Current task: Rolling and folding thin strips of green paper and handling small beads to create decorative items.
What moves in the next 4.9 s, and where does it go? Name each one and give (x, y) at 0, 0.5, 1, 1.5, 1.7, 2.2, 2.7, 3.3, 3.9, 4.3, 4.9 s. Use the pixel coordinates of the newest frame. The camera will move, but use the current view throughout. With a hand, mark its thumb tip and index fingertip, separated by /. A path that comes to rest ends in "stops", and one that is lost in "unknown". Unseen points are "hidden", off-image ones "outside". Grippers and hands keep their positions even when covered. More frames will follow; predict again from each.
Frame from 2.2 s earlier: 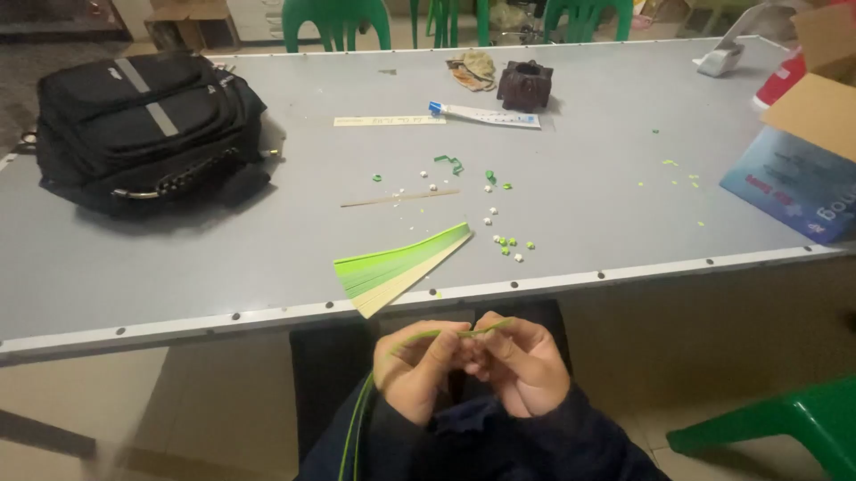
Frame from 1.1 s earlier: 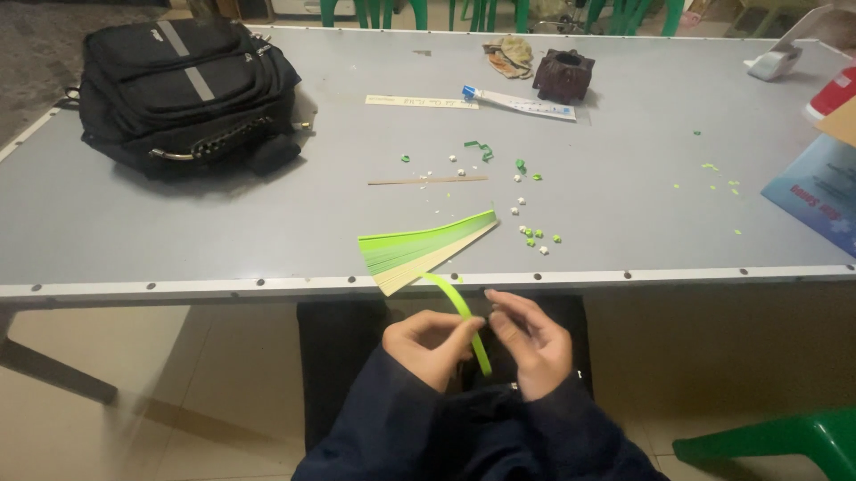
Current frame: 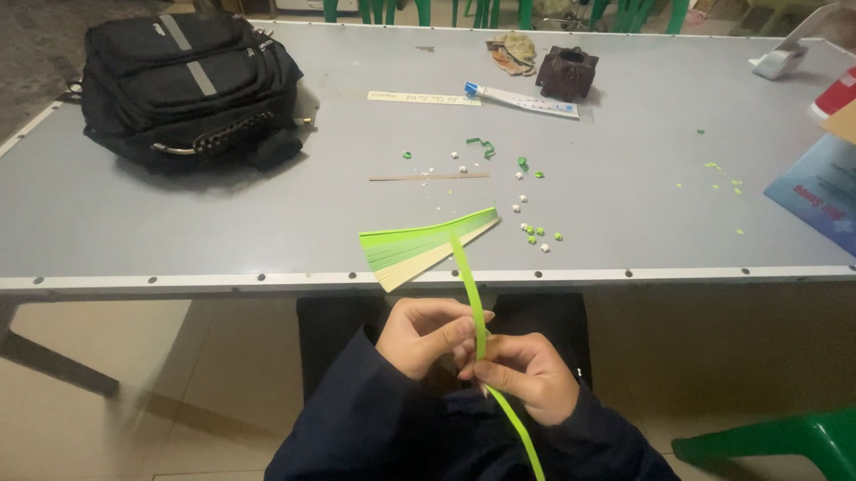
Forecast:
thin green paper strip: (481, 350) (481, 352) (485, 353) (485, 352) (485, 353) (476, 358) (473, 348) (474, 351) (391, 234) (406, 260) (406, 260)
thin green paper strip: (481, 350) (481, 352) (485, 353) (485, 352) (485, 353) (479, 357) (476, 343) (471, 331) (525, 308) (503, 317) (447, 343)
left hand: (473, 322)/(490, 320) (481, 334)/(493, 332) (479, 337)/(500, 333) (482, 343)/(501, 337) (480, 346)/(501, 337) (470, 345)/(489, 350) (475, 313)/(477, 286) (463, 312)/(465, 304) (393, 229)/(381, 211) (495, 307)/(501, 281) (467, 342)/(465, 347)
right hand: (472, 368)/(462, 377) (475, 366)/(463, 380) (480, 371)/(461, 381) (481, 370)/(461, 381) (479, 374)/(462, 381) (472, 377)/(453, 391) (466, 345)/(454, 355) (460, 337)/(461, 328) (522, 301)/(529, 296) (510, 304)/(504, 308) (521, 350)/(483, 297)

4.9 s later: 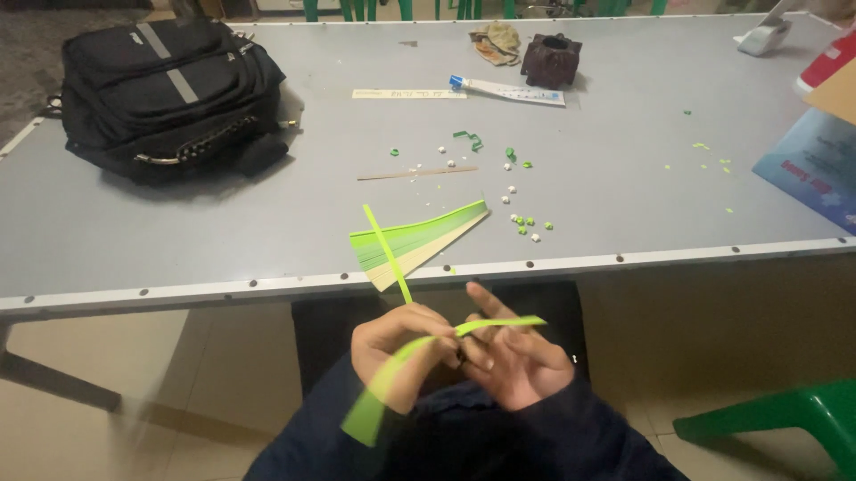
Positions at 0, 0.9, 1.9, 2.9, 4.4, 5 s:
thin green paper strip: (435, 337) (426, 321) (472, 336) (480, 329) stops
left hand: (453, 335)/(451, 340) (454, 321)/(472, 317) (457, 352)/(461, 361) (460, 330)/(453, 342) (468, 334)/(444, 320) (468, 342)/(464, 339)
right hand: (509, 340)/(470, 290) (498, 318)/(490, 314) (468, 347)/(464, 336) (480, 332)/(477, 326) (474, 336)/(473, 336) (474, 341)/(471, 335)

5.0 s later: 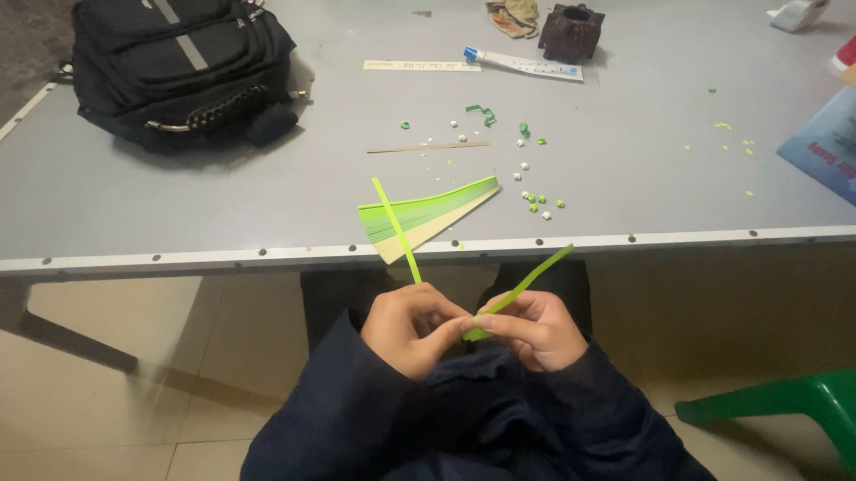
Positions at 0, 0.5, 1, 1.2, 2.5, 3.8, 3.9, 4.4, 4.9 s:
thin green paper strip: (492, 310) (492, 303) (496, 292) (492, 298) (487, 299) (484, 289) (474, 287) (472, 295) (481, 293)
left hand: (473, 320)/(470, 317) (470, 331)/(467, 329) (470, 327)/(465, 336) (470, 327)/(467, 332) (471, 331)/(466, 343) (486, 327)/(478, 333) (481, 322)/(472, 318) (482, 320)/(481, 307) (489, 321)/(484, 318)
right hand: (479, 319)/(476, 314) (493, 301)/(493, 294) (489, 301)/(487, 293) (480, 308)/(478, 311) (473, 311)/(477, 323) (487, 297)/(481, 297) (501, 294)/(486, 283) (479, 326)/(476, 319) (507, 304)/(497, 319)

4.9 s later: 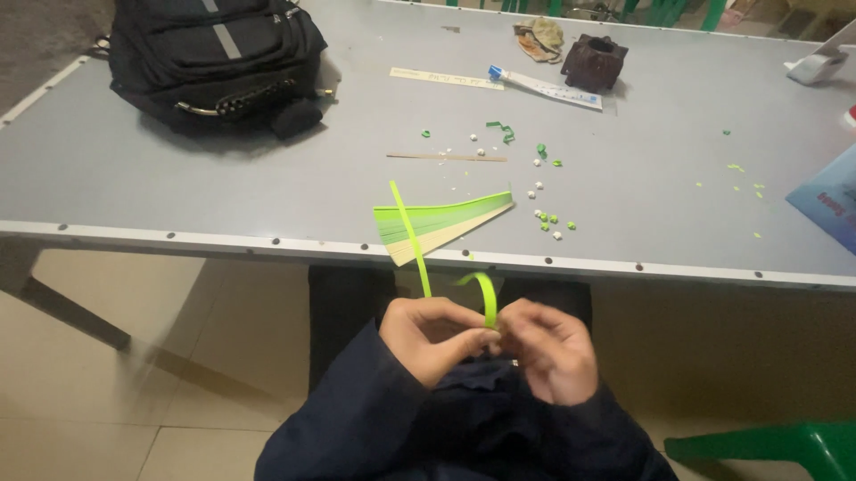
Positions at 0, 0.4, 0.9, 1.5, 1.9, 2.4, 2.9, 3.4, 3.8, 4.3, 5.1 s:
thin green paper strip: (491, 307) (509, 357) (486, 317) (484, 324) (485, 326) (485, 332) (486, 326) (470, 329) (472, 327) (472, 328) (482, 321)
left hand: (497, 336)/(492, 333) (480, 316)/(487, 314) (484, 320)/(486, 303) (472, 310)/(483, 314) (474, 312)/(484, 309) (484, 324)/(503, 324) (483, 329)/(487, 324) (476, 320)/(474, 317) (475, 315)/(474, 315) (475, 312)/(477, 315) (485, 330)/(491, 313)
right hand: (515, 321)/(503, 335) (507, 323)/(496, 350) (486, 326)/(489, 320) (485, 330)/(483, 331) (487, 334)/(484, 338) (482, 339)/(497, 336) (474, 331)/(479, 341) (476, 333)/(473, 327) (477, 329)/(475, 328) (481, 329)/(477, 330) (483, 323)/(485, 331)

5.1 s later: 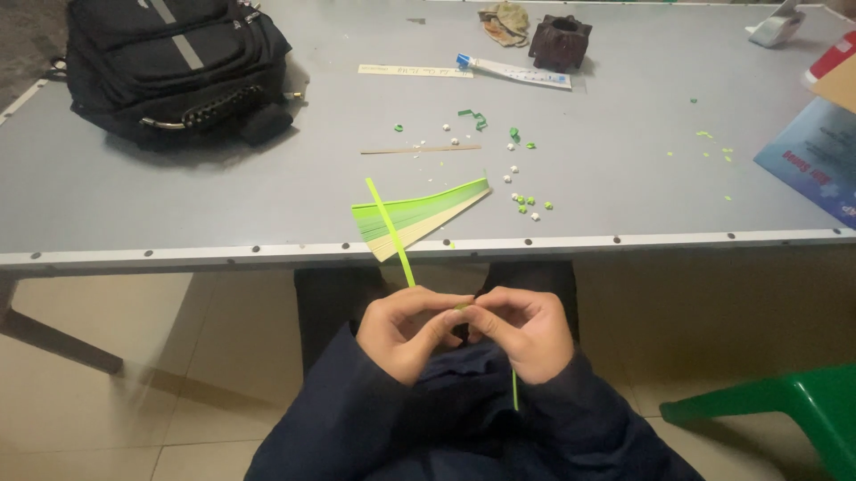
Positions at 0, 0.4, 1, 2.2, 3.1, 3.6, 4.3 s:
right hand: (463, 310)/(466, 317) (466, 313)/(461, 317) (460, 317)/(474, 318) (469, 303)/(477, 309) (467, 317)/(476, 316) (464, 305)/(465, 313) (472, 303)/(482, 311)

